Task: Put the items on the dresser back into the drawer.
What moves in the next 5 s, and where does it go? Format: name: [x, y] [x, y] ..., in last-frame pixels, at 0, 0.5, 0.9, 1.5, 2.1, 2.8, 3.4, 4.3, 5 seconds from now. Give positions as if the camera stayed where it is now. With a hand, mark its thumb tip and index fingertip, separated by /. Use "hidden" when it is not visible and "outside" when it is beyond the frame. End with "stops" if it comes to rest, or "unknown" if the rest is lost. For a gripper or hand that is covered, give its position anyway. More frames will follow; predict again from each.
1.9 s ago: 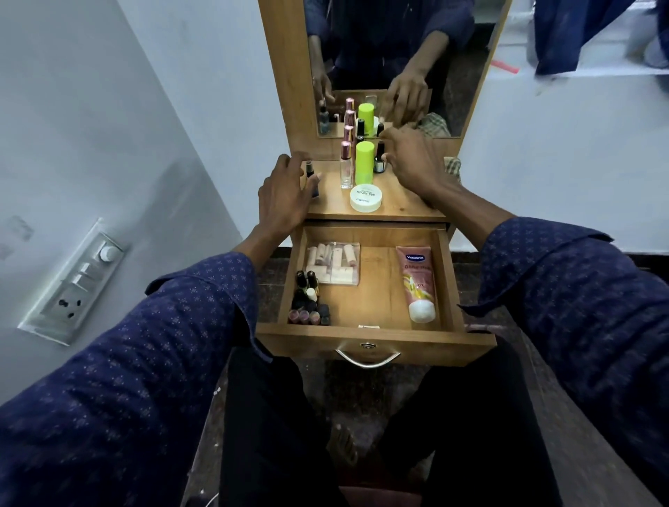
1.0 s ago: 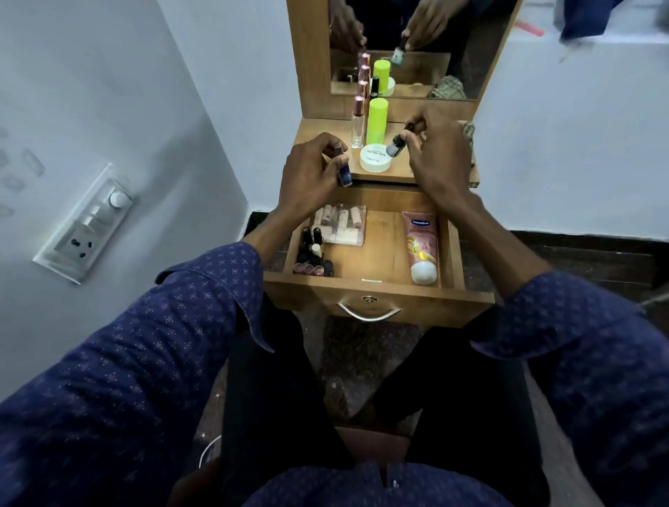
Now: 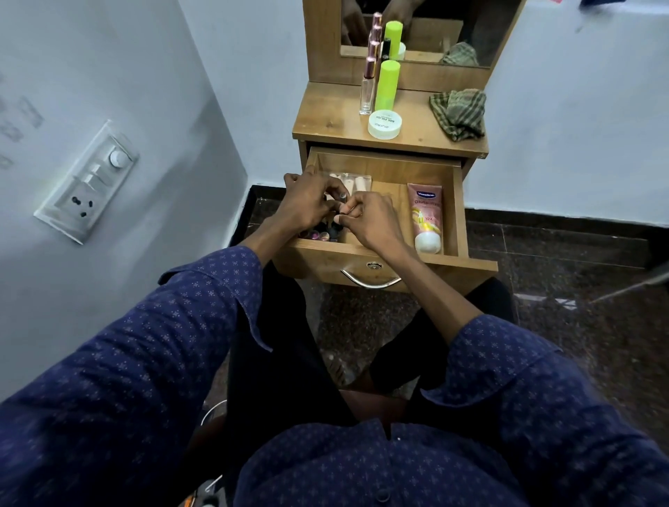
round white cream jar: [385, 124] [385, 124] [385, 124] [385, 124] [381, 127] [381, 131] [384, 180] [388, 191] [386, 192]
left hand: [337, 203]/[343, 197] [336, 208]/[340, 200] [342, 205]/[345, 199] [358, 211]/[361, 203] [365, 139]/[363, 127] [394, 145]/[375, 117] [379, 200]/[386, 167] [372, 199]/[394, 189] [391, 144]/[387, 151]
right hand: [336, 220]/[345, 219] [365, 220]/[350, 221] [350, 223]/[353, 211] [383, 222]/[372, 215] [394, 127]/[402, 117] [400, 128]/[405, 121] [399, 182]/[397, 192] [389, 204]/[386, 206] [406, 133]/[405, 138]

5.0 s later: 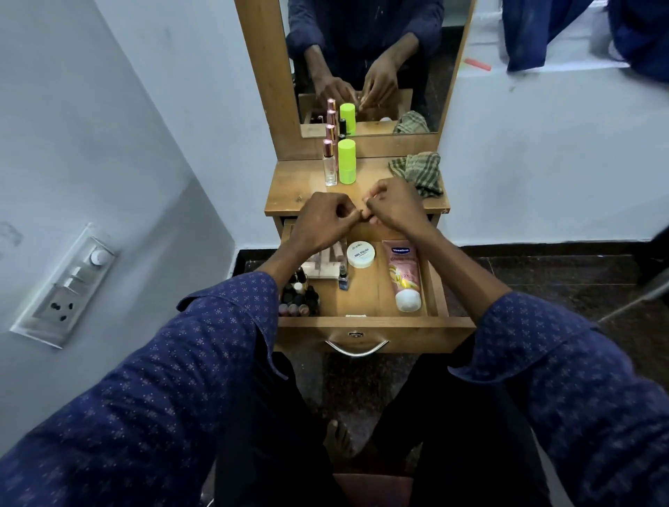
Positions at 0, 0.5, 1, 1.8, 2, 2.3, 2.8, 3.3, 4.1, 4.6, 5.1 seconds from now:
lime green bottle: [347, 161] [347, 161] [348, 160] [383, 242] [381, 264] [381, 269] stops
clear bottle with rose-gold cap: [329, 163] [327, 159] [330, 164] [365, 249] [365, 266] [364, 274] stops
pink bottle with metallic cap: [331, 137] [331, 137] [331, 137] [331, 137] [331, 137] [331, 137] [331, 137] [331, 137] [330, 146] [332, 153] [346, 195]
beige foundation bottle with black cap: hidden hidden hidden [341, 157] [341, 157] [341, 157] [341, 157] [341, 157] [340, 147] [342, 151] [357, 196]
left hand: [355, 212]/[353, 218] [332, 160]/[312, 142] [337, 160]/[328, 154] [367, 255]/[360, 246] [368, 270]/[358, 261] [362, 280]/[356, 270] [361, 280]/[358, 266] [358, 213]/[341, 227] [336, 164]/[322, 139] [335, 164]/[326, 143] [350, 203]/[341, 188]
right hand: [369, 198]/[368, 203] [347, 158]/[358, 132] [341, 155]/[351, 136] [378, 240]/[389, 220] [377, 266]/[385, 246] [376, 273]/[383, 254] [374, 280]/[383, 260] [365, 208]/[371, 215] [338, 165]/[347, 143] [332, 168]/[339, 147] [350, 204]/[355, 190]

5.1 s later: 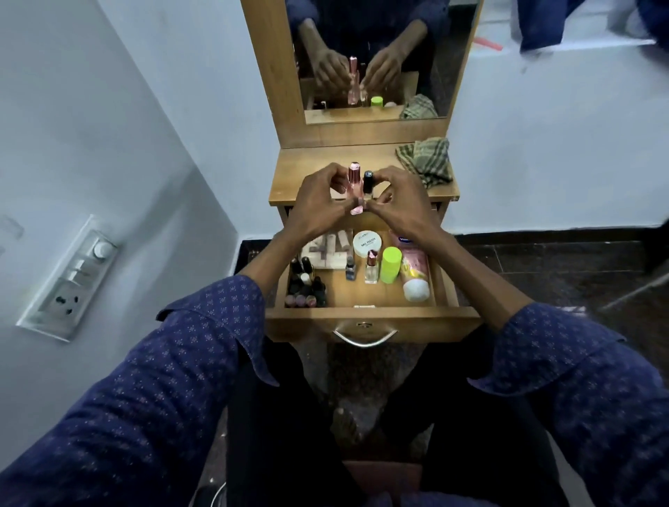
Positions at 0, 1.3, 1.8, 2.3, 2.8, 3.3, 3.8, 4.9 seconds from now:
dark blue nail polish bottle: [350, 270] [350, 270] [350, 270] [350, 270] [350, 273] [351, 276] [351, 279] [326, 273]
pink bottle with metallic cap: [355, 188] [369, 292] stops
beige foundation bottle with black cap: [368, 189] [393, 268] [383, 261] [332, 264] [317, 269] [316, 276] hidden hidden
left hand: [360, 197]/[351, 181] [369, 304]/[364, 286] [346, 290]/[348, 268] [299, 258]/[314, 252] [295, 260]/[311, 255] [303, 264]/[312, 261] [313, 264]/[314, 263] [315, 266]/[317, 259]
right hand: [361, 197]/[366, 182] [388, 280]/[394, 254] [378, 272]/[384, 245] [335, 276]/[338, 264] [330, 277]/[325, 269] [333, 269]/[321, 268] [349, 278]/[351, 260] [340, 272]/[333, 263]

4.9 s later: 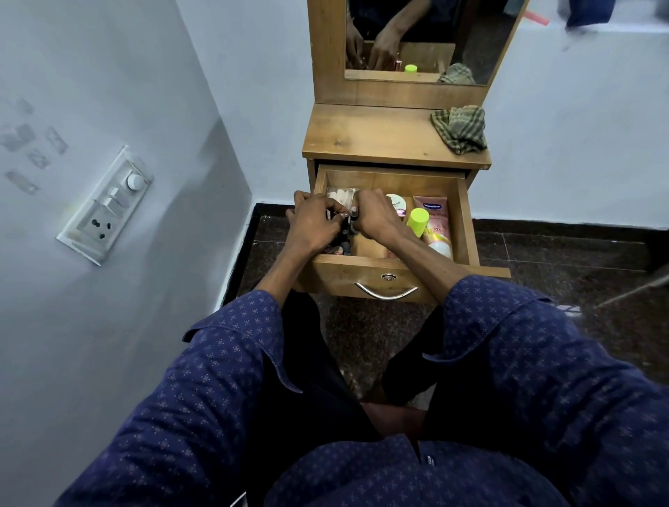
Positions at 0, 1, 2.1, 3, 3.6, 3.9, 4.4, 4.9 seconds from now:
clear bottle with rose-gold cap: [401, 216] [393, 220] [370, 233] [355, 232] [360, 228] stops
pink bottle with metallic cap: [394, 246] [394, 246] [394, 246] [394, 246] [393, 244] [370, 241] [358, 242] [357, 242]
right hand: [366, 224]/[359, 215] [397, 226]/[397, 217] [371, 236]/[375, 223] [365, 232]/[366, 215] [397, 258]/[387, 244] [374, 258]/[374, 231] [368, 256]/[369, 232] [367, 256]/[367, 237]

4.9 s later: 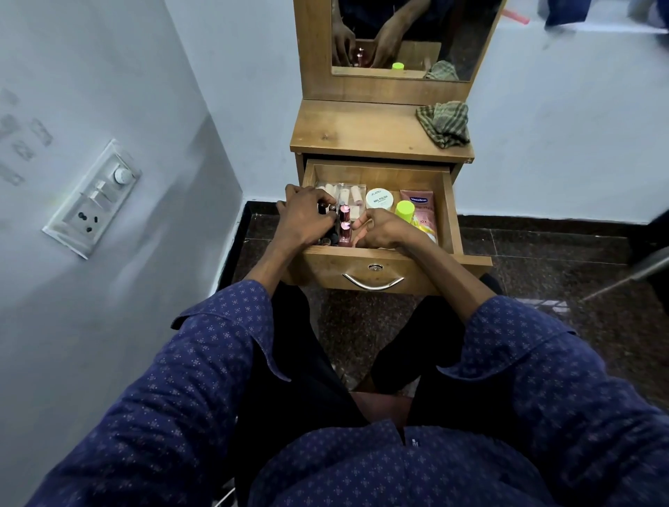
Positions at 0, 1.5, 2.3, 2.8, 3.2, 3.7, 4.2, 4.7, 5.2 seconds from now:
round white cream jar: [379, 200] [379, 200] [379, 200] [379, 200] [379, 200] [379, 200] [386, 201] [396, 194] [397, 192]
lime green bottle: [403, 213] [384, 218] [375, 229] [374, 232] [362, 230] stops
left hand: [331, 213]/[335, 203] [335, 210]/[347, 195] [336, 213]/[342, 197] [336, 212]/[341, 195] [334, 211]/[340, 194] [337, 212]/[340, 195] [368, 194]/[373, 195] [374, 202]/[369, 205] [374, 206]/[366, 203]
right hand: [355, 248]/[355, 230] [386, 218]/[390, 202] [357, 220]/[384, 208] [369, 210]/[384, 232] [359, 209]/[370, 227] [362, 209]/[367, 225] [409, 196]/[397, 196] [409, 220]/[396, 208] [400, 223]/[390, 208]

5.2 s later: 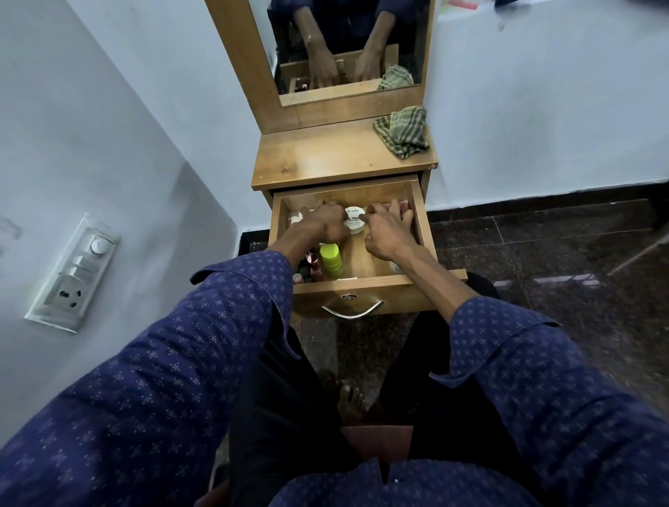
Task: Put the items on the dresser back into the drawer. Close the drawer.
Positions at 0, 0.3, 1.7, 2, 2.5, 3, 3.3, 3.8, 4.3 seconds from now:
round white cream jar: [353, 218] [354, 219] [344, 223] [293, 263] [293, 263] [293, 263] hidden hidden hidden
wooden drawer with metal handle: [350, 252] [350, 252] [350, 252] [350, 252] [347, 254] [345, 214] [343, 200] [344, 189] [343, 190]
left hand: [344, 229]/[338, 226] [343, 231]/[337, 231] [357, 219]/[350, 200] [360, 254]/[351, 203] [342, 288]/[336, 205] [342, 230]/[316, 168] [341, 207]/[314, 159] [331, 183]/[309, 152] [338, 184]/[313, 151]
right hand: [375, 240]/[364, 226] [375, 241]/[362, 223] [368, 224]/[359, 212] [356, 244]/[352, 238] [366, 290]/[346, 233] [361, 231]/[356, 166] [356, 206]/[350, 150] [366, 180]/[350, 156] [355, 186]/[349, 154]

